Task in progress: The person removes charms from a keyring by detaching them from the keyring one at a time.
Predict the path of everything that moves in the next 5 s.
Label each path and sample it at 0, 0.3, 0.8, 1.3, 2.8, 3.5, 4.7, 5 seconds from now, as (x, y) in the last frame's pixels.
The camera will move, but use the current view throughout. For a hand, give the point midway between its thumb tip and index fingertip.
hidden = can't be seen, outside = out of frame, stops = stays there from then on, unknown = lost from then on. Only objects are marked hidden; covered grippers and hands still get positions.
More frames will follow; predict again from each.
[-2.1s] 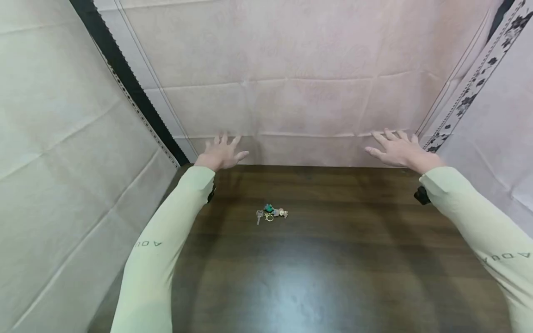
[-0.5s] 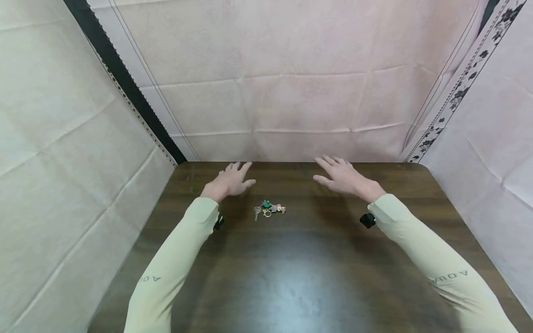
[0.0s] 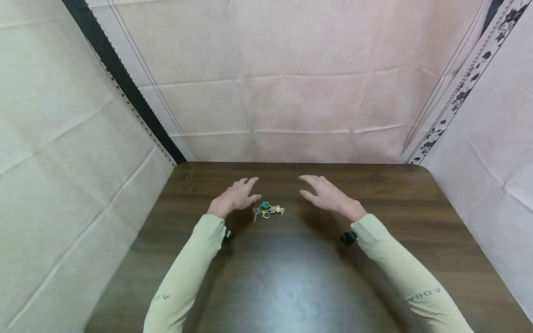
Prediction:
keyring with key and green charm: (261, 209) (261, 209) (261, 209) (261, 209) (261, 209) (261, 212) (275, 204) (282, 202)
figurine charm with gold ring: (276, 210) (276, 210) (276, 210) (276, 210) (271, 212) (270, 213) (288, 198) (295, 195)
left hand: (258, 186) (258, 192) (256, 202) (257, 207) (254, 213) (254, 216) (269, 202) (275, 202)
right hand: (297, 184) (289, 190) (277, 200) (269, 207) (268, 213) (268, 212) (284, 198) (288, 195)

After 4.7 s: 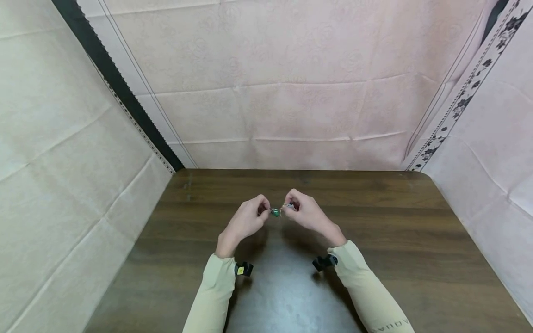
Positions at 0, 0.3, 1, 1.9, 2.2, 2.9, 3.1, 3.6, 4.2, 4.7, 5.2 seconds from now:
keyring with key and green charm: (274, 213) (280, 212) (287, 204) (304, 196) (307, 199) (301, 205) (302, 206) (305, 208) (309, 209) stops
figurine charm with gold ring: (287, 207) (294, 204) (300, 198) (318, 196) (323, 198) (321, 207) (323, 207) (327, 208) (330, 210) stops
left hand: (268, 211) (274, 211) (288, 209) (302, 200) (304, 202) (303, 207) (303, 208) (303, 211) (308, 213) stops
right hand: (283, 207) (287, 204) (293, 199) (312, 194) (316, 197) (309, 206) (309, 205) (313, 210) stops

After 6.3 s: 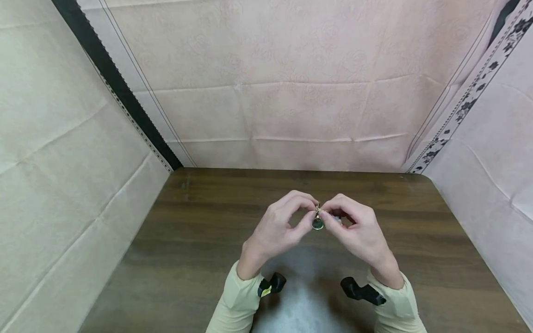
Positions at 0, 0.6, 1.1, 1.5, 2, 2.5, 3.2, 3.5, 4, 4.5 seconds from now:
keyring with key and green charm: (316, 219) (314, 229) (312, 230) (313, 230) (311, 225) (313, 228) (315, 229) (312, 226) (317, 230) (315, 234)

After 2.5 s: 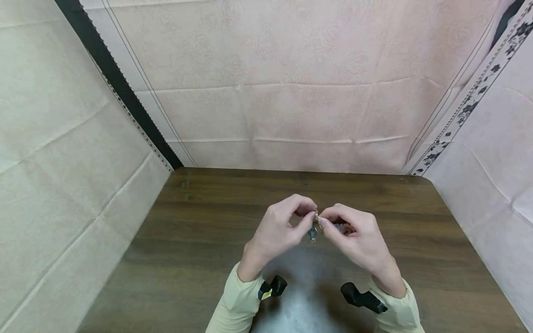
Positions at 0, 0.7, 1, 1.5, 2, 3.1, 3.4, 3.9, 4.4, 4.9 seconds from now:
figurine charm with gold ring: (340, 226) (341, 226) (338, 227) (341, 227) (342, 228) (341, 229) (342, 229) (339, 231) (330, 233) (335, 232)
left hand: (312, 213) (313, 214) (311, 212) (316, 214) (312, 218) (315, 218) (313, 218) (309, 219) (308, 215) (301, 215)
right hand: (318, 223) (320, 223) (319, 224) (320, 221) (321, 224) (321, 224) (320, 225) (319, 227) (321, 224) (328, 218)

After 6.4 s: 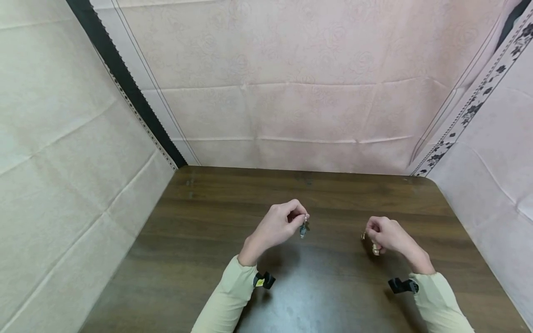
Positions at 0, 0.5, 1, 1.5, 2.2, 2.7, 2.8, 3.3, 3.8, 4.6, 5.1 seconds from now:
keyring with key and green charm: (304, 228) (307, 228) (309, 226) (312, 224) (313, 223) (317, 222) stops
left hand: (305, 217) (309, 217) (311, 216) (314, 212) (316, 211) stops
right hand: (366, 233) (366, 235) (361, 235) (361, 224) (349, 216) (342, 216) (340, 216) (325, 222) (319, 221) (321, 222) (324, 221)

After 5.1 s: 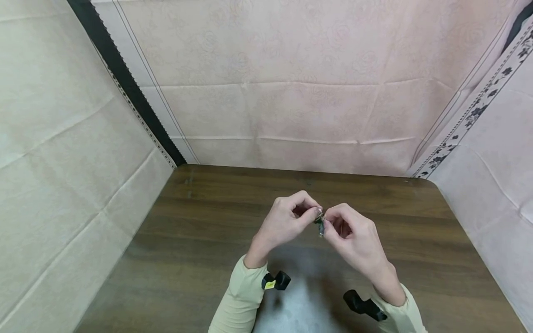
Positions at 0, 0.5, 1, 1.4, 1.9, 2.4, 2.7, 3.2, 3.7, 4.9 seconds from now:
keyring with key and green charm: (321, 224) (322, 225) (326, 228) (328, 232) (335, 232) (339, 232) (339, 232) (338, 234) (336, 236) (334, 235)
left hand: (317, 211) (318, 212) (322, 214) (328, 222) (331, 216) (334, 225) (335, 226) (332, 227) (329, 228) (331, 223)
right hand: (325, 224) (325, 224) (326, 228) (331, 229) (337, 224) (338, 223) (338, 222) (336, 223) (335, 225) (333, 228)

